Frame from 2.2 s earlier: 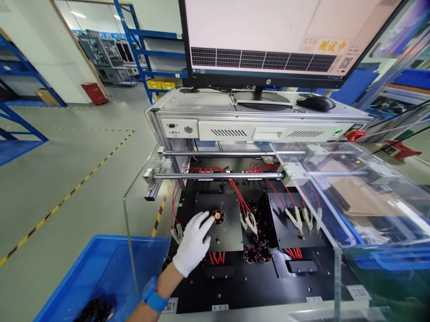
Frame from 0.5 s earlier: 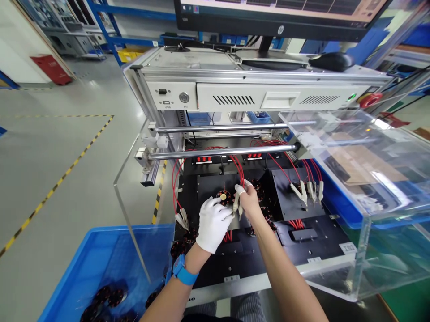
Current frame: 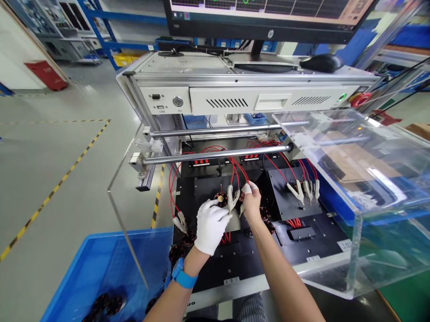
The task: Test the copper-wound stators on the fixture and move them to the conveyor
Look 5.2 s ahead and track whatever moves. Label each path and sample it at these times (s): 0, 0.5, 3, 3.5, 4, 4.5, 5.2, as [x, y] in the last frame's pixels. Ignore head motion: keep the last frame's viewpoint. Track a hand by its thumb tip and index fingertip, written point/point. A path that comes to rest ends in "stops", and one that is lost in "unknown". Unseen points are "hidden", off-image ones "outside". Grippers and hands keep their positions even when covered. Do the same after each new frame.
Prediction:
copper-wound stator: hidden hidden hidden [303, 184] [366, 248] hidden hidden
copper-wound stator: hidden hidden hidden hidden [281, 244] [301, 185] [303, 185]
white test clip with red leads: [180, 223] [180, 223] [199, 209] stops
white test clip with red leads: [296, 192] [296, 192] [314, 186] [287, 190] [291, 214] stops
white test clip with red leads: [308, 191] [308, 191] [314, 187] [320, 201] [320, 201] [320, 201] [330, 194]
left hand: [230, 213]/[232, 214] [187, 221]/[173, 213] [327, 190]/[306, 182] [296, 188]/[277, 182] [285, 252]/[285, 246] [313, 183]/[306, 186] [306, 193]/[310, 191]
right hand: [245, 184]/[245, 182] [238, 195]/[240, 182] [314, 177]/[318, 163] [316, 179]/[312, 172] [362, 240]/[354, 238] [358, 231]/[344, 225] [317, 171]/[308, 172]

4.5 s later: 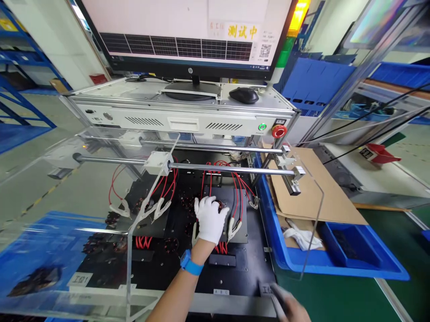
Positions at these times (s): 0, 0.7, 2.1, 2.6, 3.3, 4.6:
copper-wound stator: [218, 207] [226, 209] [228, 207] [225, 210] [226, 210] [218, 211]
white test clip with red leads: [195, 234] [195, 234] [195, 234] [195, 234] [195, 234] [206, 215]
white test clip with red leads: [234, 228] [234, 223] [237, 215] [232, 208] [232, 208] [222, 210]
white test clip with red leads: [253, 203] [240, 212] [243, 209] [249, 218] [243, 218] [245, 209]
left hand: [228, 209]/[222, 210] [225, 218]/[229, 216] [232, 220]/[236, 220] [231, 220]/[234, 219] [231, 219]/[236, 219] [209, 205]/[200, 200]
right hand: [266, 274]/[260, 264] [235, 197]/[238, 197] [238, 198]/[241, 200] [243, 220]/[250, 210] [245, 209]/[250, 209] [221, 225]/[218, 227]

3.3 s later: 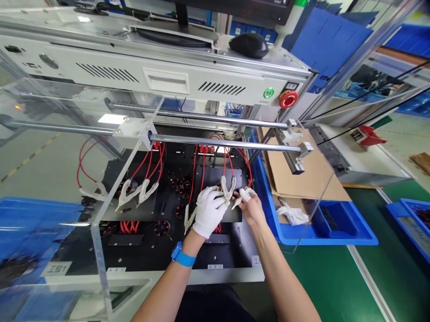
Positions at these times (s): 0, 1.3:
copper-wound stator: [220, 191] [211, 192]
white test clip with red leads: [189, 218] [199, 197]
white test clip with red leads: [228, 189] [217, 192]
white test clip with red leads: [239, 199] [242, 190]
left hand: [227, 200]/[231, 201] [202, 187]/[191, 182]
right hand: [242, 190]/[246, 189] [215, 206]/[212, 209]

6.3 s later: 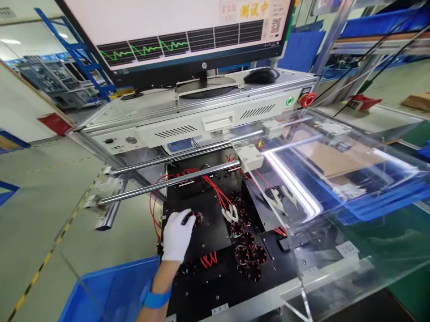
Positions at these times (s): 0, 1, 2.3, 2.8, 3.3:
white test clip with red leads: [228, 215] [219, 212] [207, 218] [206, 226] [206, 226]
white test clip with red leads: [234, 214] [223, 211] [209, 224] [210, 209] [217, 215]
left hand: [192, 219]/[191, 213] [191, 239]/[194, 224] [202, 233]/[205, 232] [199, 233]/[201, 231] [190, 246]/[193, 235]

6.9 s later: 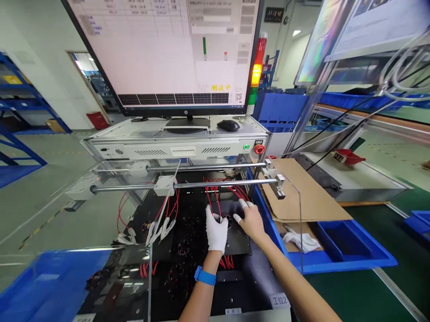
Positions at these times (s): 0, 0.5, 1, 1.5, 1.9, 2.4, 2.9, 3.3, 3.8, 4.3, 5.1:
copper-wound stator: [234, 213] outside hidden hidden hidden hidden hidden hidden hidden hidden hidden
copper-wound stator: hidden [190, 277] [194, 277] [222, 226] [219, 238] [226, 221] stops
white test clip with red leads: [218, 221] [193, 250] stops
white test clip with red leads: [250, 216] [250, 216] [250, 216] [253, 212] [247, 230] [251, 223] [240, 224] [245, 223] [242, 223] [240, 225] [232, 217]
white test clip with red leads: [258, 224] [258, 224] [258, 224] [258, 214] [254, 224] [260, 229] [248, 228] [254, 229] [249, 231] [247, 233] [248, 225]
left hand: [225, 216]/[209, 205] [202, 306]/[196, 280] [195, 293]/[200, 285] [228, 230]/[226, 231] [220, 239]/[219, 236] [221, 231]/[223, 220] [236, 233]/[237, 234] [228, 242]/[238, 241] [230, 233]/[233, 233] [235, 231]/[236, 232] [232, 228]/[234, 228]
right hand: [238, 215]/[242, 203] [279, 299]/[271, 293] unknown

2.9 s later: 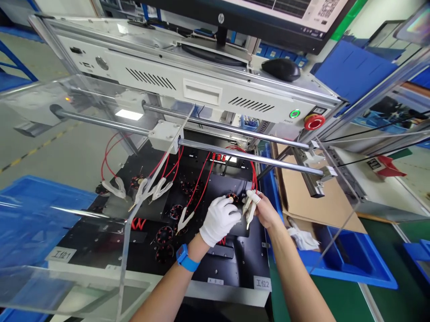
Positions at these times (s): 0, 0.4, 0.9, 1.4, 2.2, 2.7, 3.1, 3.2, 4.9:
clear acrylic sliding cover: [77, 192] [77, 192] [77, 192] [77, 192] [77, 192] [77, 192] [77, 192] [77, 192] [250, 197]
white test clip with red leads: [184, 220] [184, 220] [184, 220] [184, 220] [184, 220] [184, 220] [184, 220] [192, 210] hidden
white test clip with red leads: [248, 208] [253, 208] [250, 208] [248, 209] [240, 198] [240, 198] [240, 198] [240, 198] hidden
left hand: [240, 216]/[240, 217] [230, 225]/[242, 227] [233, 214]/[236, 216] [239, 214]/[240, 215] [236, 210]/[239, 210] [237, 211]/[238, 211] [222, 215]/[224, 211] [212, 215]/[211, 208] [137, 279]/[143, 273]
right hand: [246, 193]/[248, 194] [251, 194]/[252, 196] [248, 193]/[249, 197] [247, 193]/[250, 195] [252, 191]/[256, 194] [254, 191]/[257, 193] [259, 191]/[262, 192] [261, 192]/[265, 191] outside

